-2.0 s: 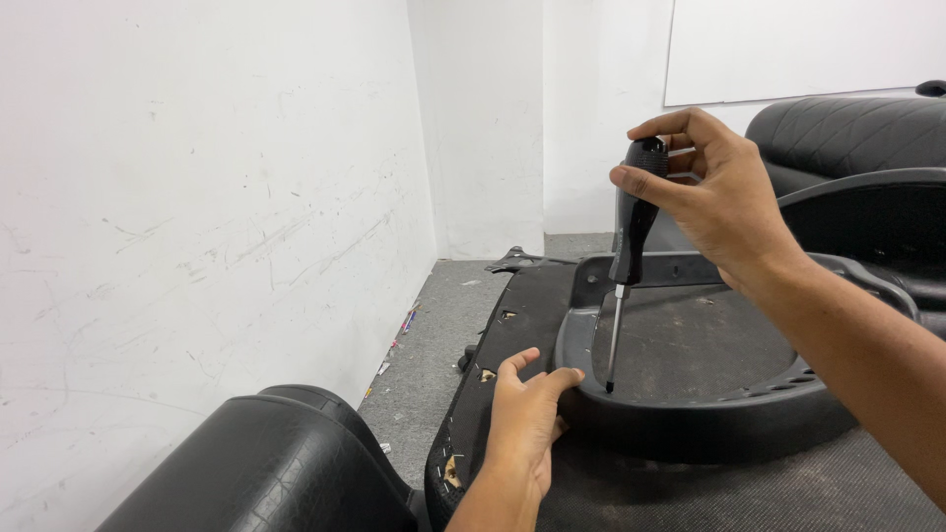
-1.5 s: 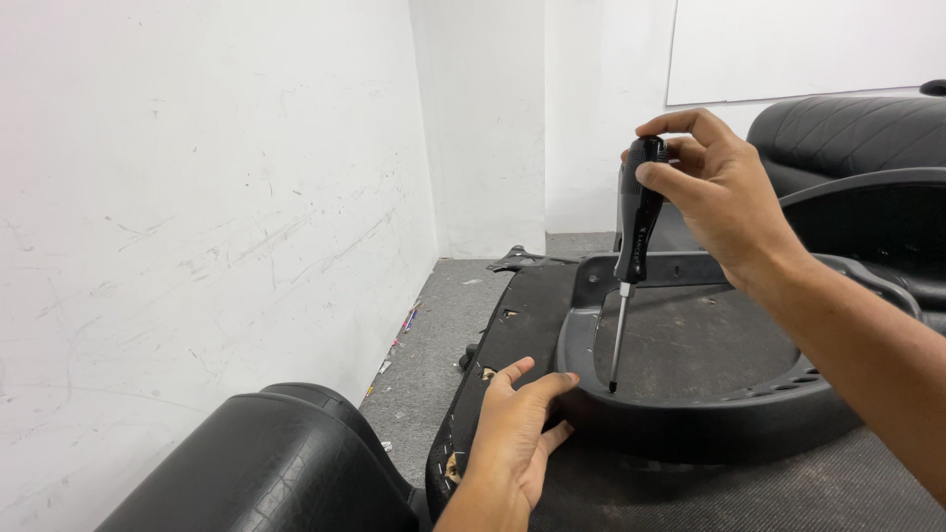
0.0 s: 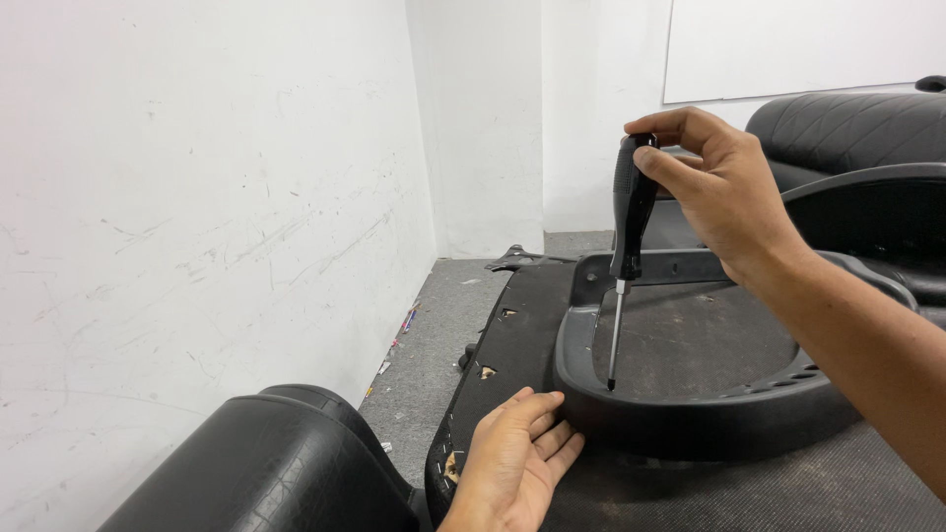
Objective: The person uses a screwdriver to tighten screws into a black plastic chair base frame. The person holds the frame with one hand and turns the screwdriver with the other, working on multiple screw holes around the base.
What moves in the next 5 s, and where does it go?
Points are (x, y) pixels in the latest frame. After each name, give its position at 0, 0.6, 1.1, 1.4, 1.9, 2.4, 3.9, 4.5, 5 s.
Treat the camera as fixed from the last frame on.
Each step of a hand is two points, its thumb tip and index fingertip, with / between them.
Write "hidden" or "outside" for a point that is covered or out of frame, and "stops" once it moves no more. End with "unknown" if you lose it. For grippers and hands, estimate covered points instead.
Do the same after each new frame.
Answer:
left hand: (555, 397)/(523, 402) (555, 372)/(532, 357) (578, 366)/(550, 327) (576, 373)/(554, 340) (578, 375)/(557, 342) (577, 376)/(556, 344) (566, 365)/(539, 348) (571, 367)/(541, 360) (581, 369)/(547, 349)
right hand: (639, 156)/(629, 138) (653, 149)/(634, 138) (637, 166)/(638, 135) (627, 169)/(628, 142) (635, 170)/(619, 143) (632, 180)/(638, 139) (656, 147)/(639, 140) (663, 153)/(650, 135) (638, 169)/(652, 133)

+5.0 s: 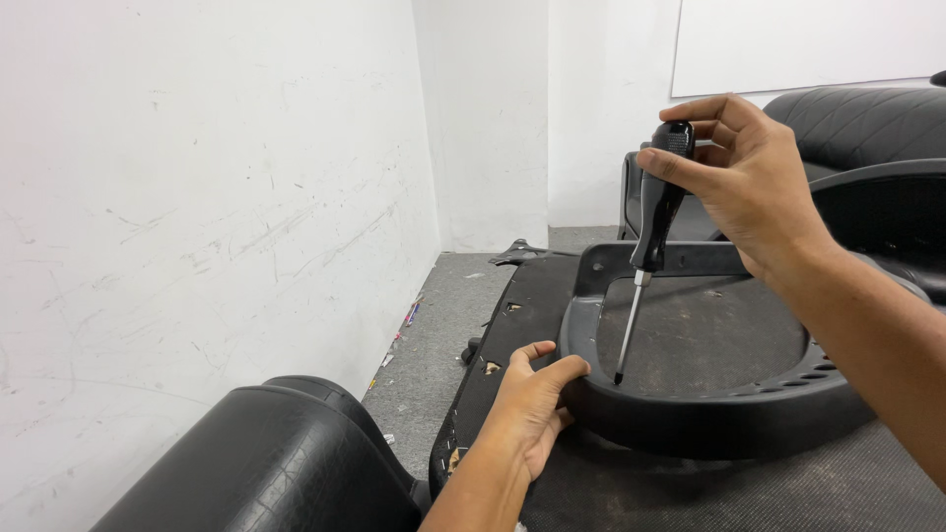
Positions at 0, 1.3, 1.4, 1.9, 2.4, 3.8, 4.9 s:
left hand: (588, 366)/(553, 346) (596, 367)/(556, 354) (600, 366)/(557, 356) (600, 368)/(594, 367) (598, 367)/(596, 365) (592, 361)/(592, 364) (593, 370)/(585, 367)
right hand: (649, 164)/(664, 127) (628, 190)/(656, 121) (632, 187)/(657, 118) (632, 184)/(658, 116) (662, 166)/(676, 106) (682, 149)/(671, 112) (667, 140)/(662, 108)

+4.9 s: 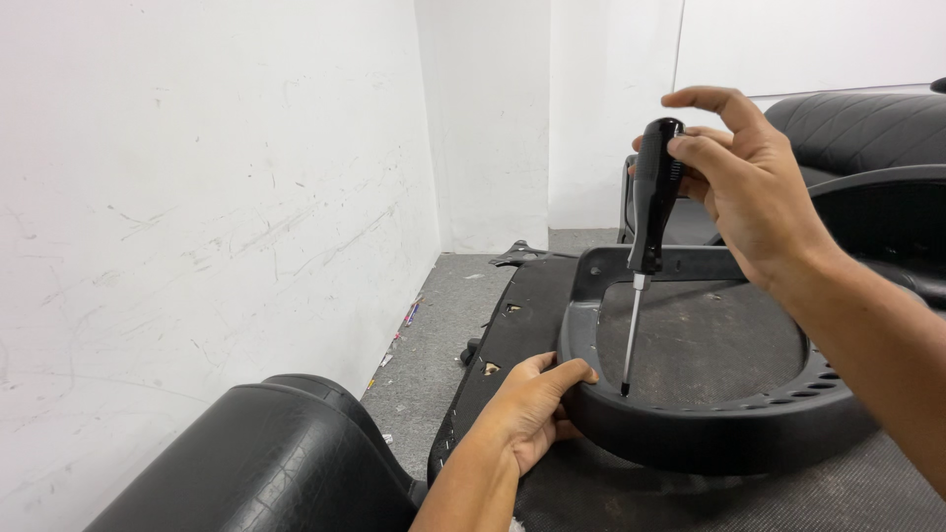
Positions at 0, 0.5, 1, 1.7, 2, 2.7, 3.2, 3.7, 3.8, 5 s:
right hand: (669, 140)/(664, 108) (667, 148)/(660, 114) (655, 156)/(665, 118) (679, 143)/(671, 113) (655, 151)/(664, 127) (663, 150)/(658, 126) (640, 180)/(657, 127) (648, 173)/(651, 127) (651, 170)/(647, 121) (671, 143)/(648, 122)

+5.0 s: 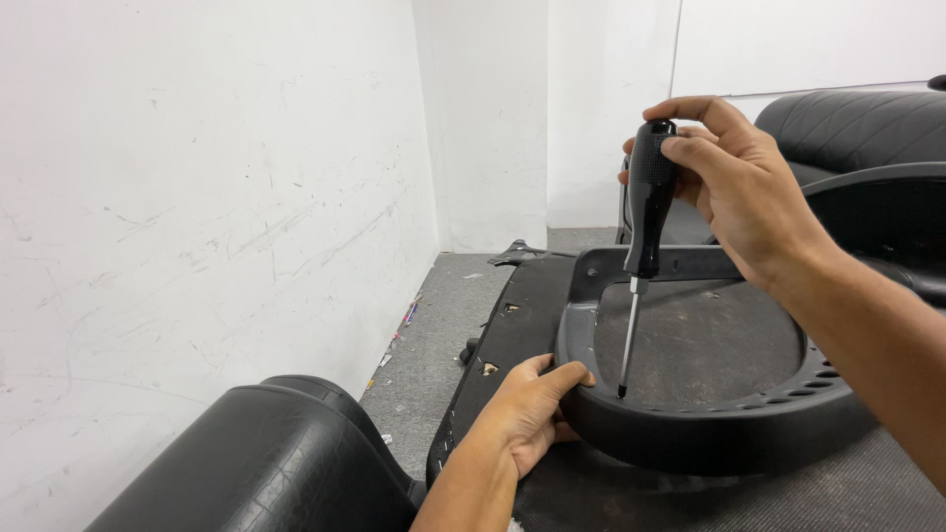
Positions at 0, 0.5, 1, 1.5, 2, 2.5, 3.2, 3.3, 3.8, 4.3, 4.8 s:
right hand: (671, 142)/(647, 121) (660, 155)/(654, 117) (654, 154)/(666, 129) (655, 149)/(678, 128) (665, 155)/(675, 125) (655, 149)/(681, 127) (652, 144)/(687, 118) (665, 146)/(689, 126) (660, 142)/(656, 129) (657, 153)/(649, 128) (635, 185)/(660, 127)

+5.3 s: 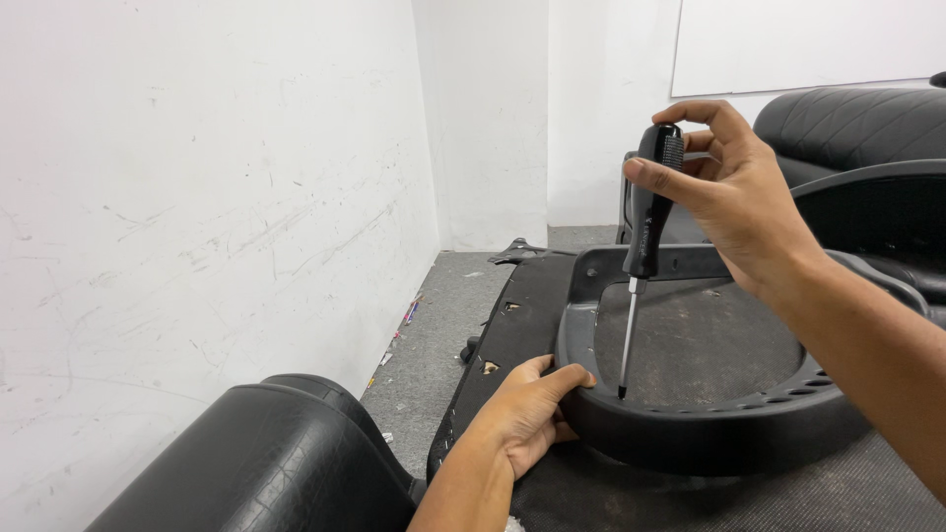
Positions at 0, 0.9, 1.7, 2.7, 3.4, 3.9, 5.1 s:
black-handled screwdriver: (645, 248) (641, 246) (644, 247) (639, 249) (660, 254) (682, 253) (690, 275)
left hand: (592, 376)/(582, 368) (592, 373)/(579, 367) (594, 372)/(589, 369) (591, 377)/(583, 370) (589, 373)/(589, 363) (592, 367)/(573, 357) (571, 346)/(576, 352)
right hand: (638, 178)/(655, 129) (636, 198)/(656, 119) (630, 183)/(652, 123) (632, 205)/(644, 130) (644, 235)/(695, 140) (677, 235)/(718, 142) (689, 255)/(735, 182)

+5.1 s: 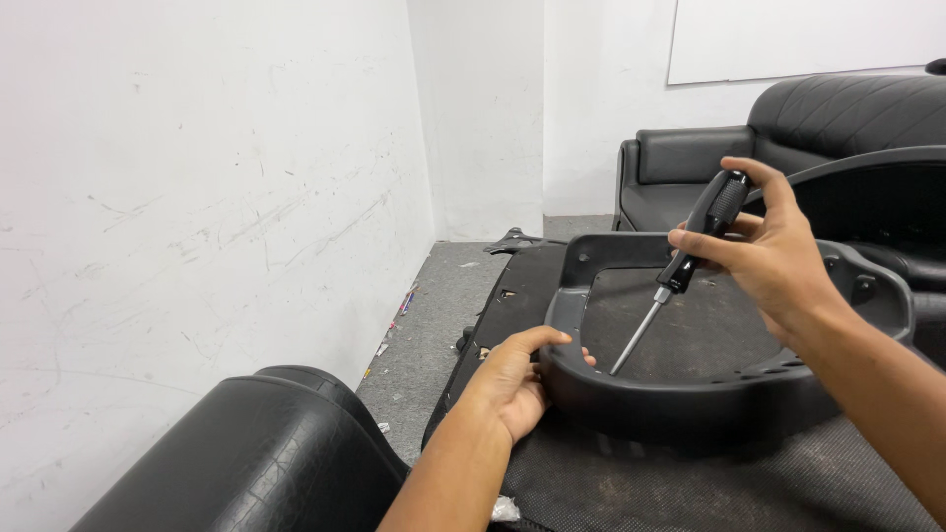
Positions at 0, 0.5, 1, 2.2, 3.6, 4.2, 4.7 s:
black-handled screwdriver: (683, 265) (689, 277) (678, 233) (665, 231) (668, 230) (652, 231) (637, 230)
black plastic chair frame: (709, 399) (703, 388) (724, 413) (755, 443) stops
left hand: (564, 337)/(569, 343) (548, 309)/(562, 325) (582, 332)/(590, 346) (599, 354)/(602, 363) (609, 339)/(605, 365) (587, 333)/(599, 356) (587, 339)/(588, 360)
right hand: (681, 244)/(728, 171) (691, 254)/(740, 198) (679, 209)/(747, 135) (649, 215)/(702, 118) (655, 211)/(705, 113) (624, 218)/(685, 112) (619, 227)/(652, 111)

